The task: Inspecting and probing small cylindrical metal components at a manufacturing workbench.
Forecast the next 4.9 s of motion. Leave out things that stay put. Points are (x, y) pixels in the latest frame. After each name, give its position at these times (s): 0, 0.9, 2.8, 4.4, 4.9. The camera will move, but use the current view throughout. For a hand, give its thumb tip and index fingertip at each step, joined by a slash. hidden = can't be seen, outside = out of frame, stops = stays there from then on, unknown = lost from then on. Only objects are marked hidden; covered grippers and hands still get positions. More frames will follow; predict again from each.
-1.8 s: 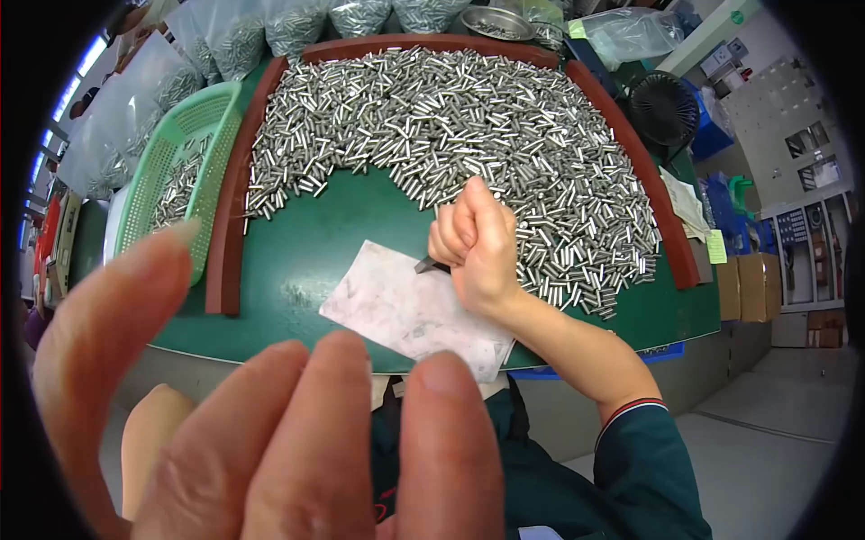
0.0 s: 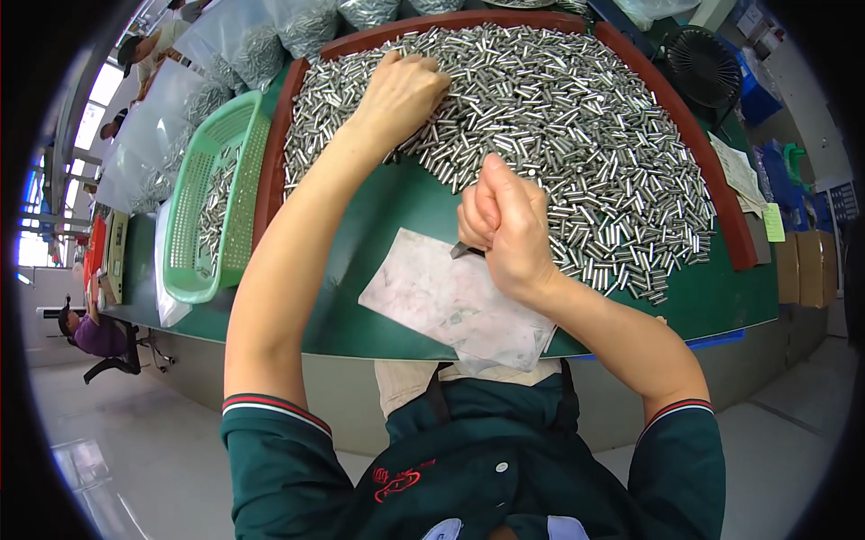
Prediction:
handful of small steel pins: hidden (429, 185) (427, 180) (443, 243) (442, 244)
left hand: (439, 90)/(434, 88) (429, 197)/(434, 182) (429, 190)/(439, 178) (433, 256)/(429, 250) (434, 255)/(429, 249)
right hand: (491, 156)/(496, 219) (499, 153)/(506, 215) (503, 149)/(506, 212) stops

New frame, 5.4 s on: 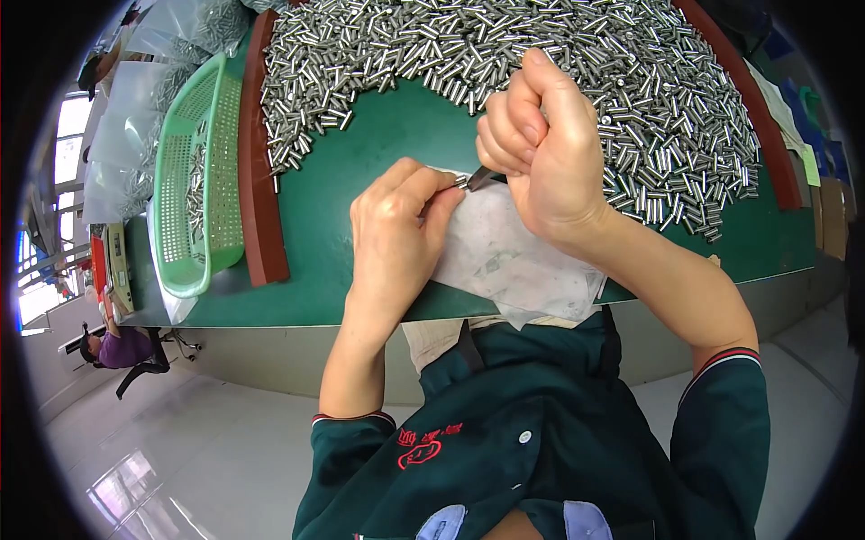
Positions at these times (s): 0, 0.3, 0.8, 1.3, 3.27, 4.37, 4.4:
handful of small steel pins: (459, 180) (450, 168) (431, 146) (409, 122) (409, 79) (423, 86) (423, 86)
right hand: (528, 56)/(541, 133) (525, 60)/(533, 138) (514, 77)/(522, 162) (514, 76)/(525, 161) (517, 75)/(531, 151) stops

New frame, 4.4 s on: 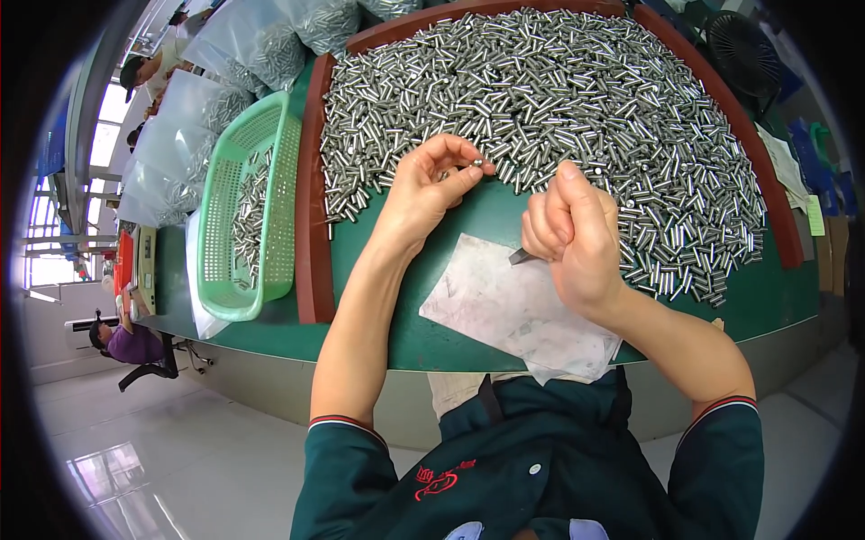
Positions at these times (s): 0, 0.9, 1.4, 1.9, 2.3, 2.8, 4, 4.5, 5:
handful of small steel pins: (477, 162) (487, 230) (500, 257) (498, 257) (500, 256) (458, 221) (464, 169) (449, 156) (451, 158)
left hand: (479, 172)/(477, 159) (481, 240)/(473, 227) (492, 266)/(483, 258) (492, 267)/(483, 257) (493, 266)/(485, 256) (446, 218)/(451, 222) (457, 176)/(454, 166) (450, 164)/(450, 150) (451, 164)/(449, 153)

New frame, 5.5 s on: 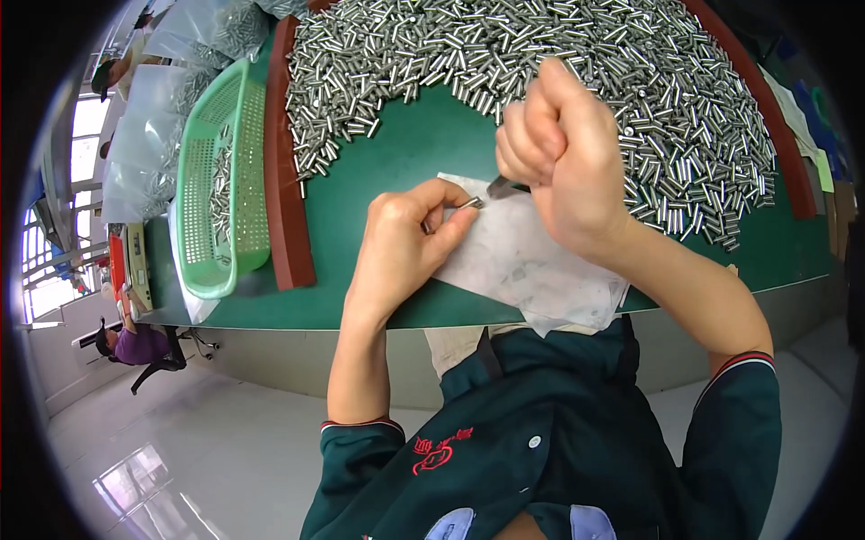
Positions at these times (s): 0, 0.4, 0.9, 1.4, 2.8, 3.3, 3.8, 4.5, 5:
handful of small steel pins: (470, 204) (470, 194) (476, 194) (475, 193) (474, 194) (474, 194) (475, 195) (477, 197) (454, 158)

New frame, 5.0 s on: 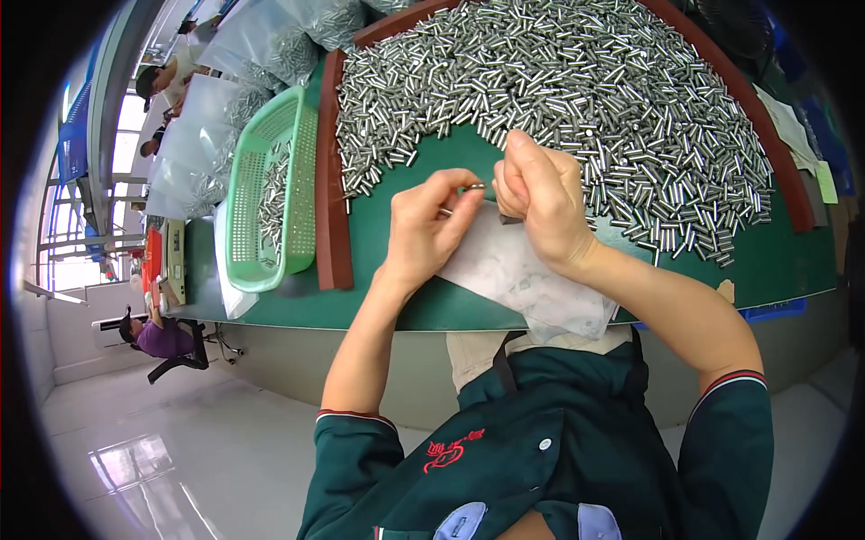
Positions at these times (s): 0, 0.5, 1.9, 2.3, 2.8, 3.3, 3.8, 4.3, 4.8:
handful of small steel pins: (474, 186) (439, 174) (438, 165) (437, 165) (443, 152) (450, 139) (457, 126) (460, 131) (456, 134)
left hand: (473, 197)/(468, 187) (432, 177)/(436, 171) (434, 129)/(454, 125) (427, 131)/(439, 133) (468, 128)/(461, 122) (457, 125)/(457, 135) (439, 124)/(447, 121) (450, 128)/(467, 120) (448, 125)/(470, 122)
right hand: (514, 135)/(528, 197) (516, 130)/(527, 191) (537, 122)/(553, 184) (535, 121)/(549, 186) stops

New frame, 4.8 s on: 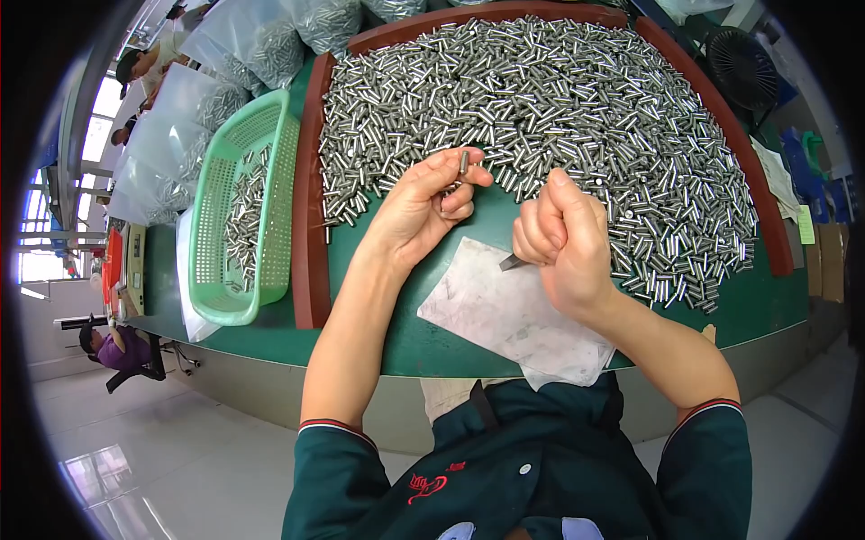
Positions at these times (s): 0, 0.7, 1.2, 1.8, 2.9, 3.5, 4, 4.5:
handful of small steel pins: (461, 167) (459, 164) (458, 162) (439, 176) (468, 201) (445, 158) (450, 160) (452, 161)
left hand: (454, 156)/(477, 156) (457, 171)/(452, 169) (451, 155)/(463, 151) (432, 145)/(451, 152) (456, 193)/(453, 183) (435, 155)/(438, 167) (438, 158)/(450, 153) (456, 168)/(460, 153)

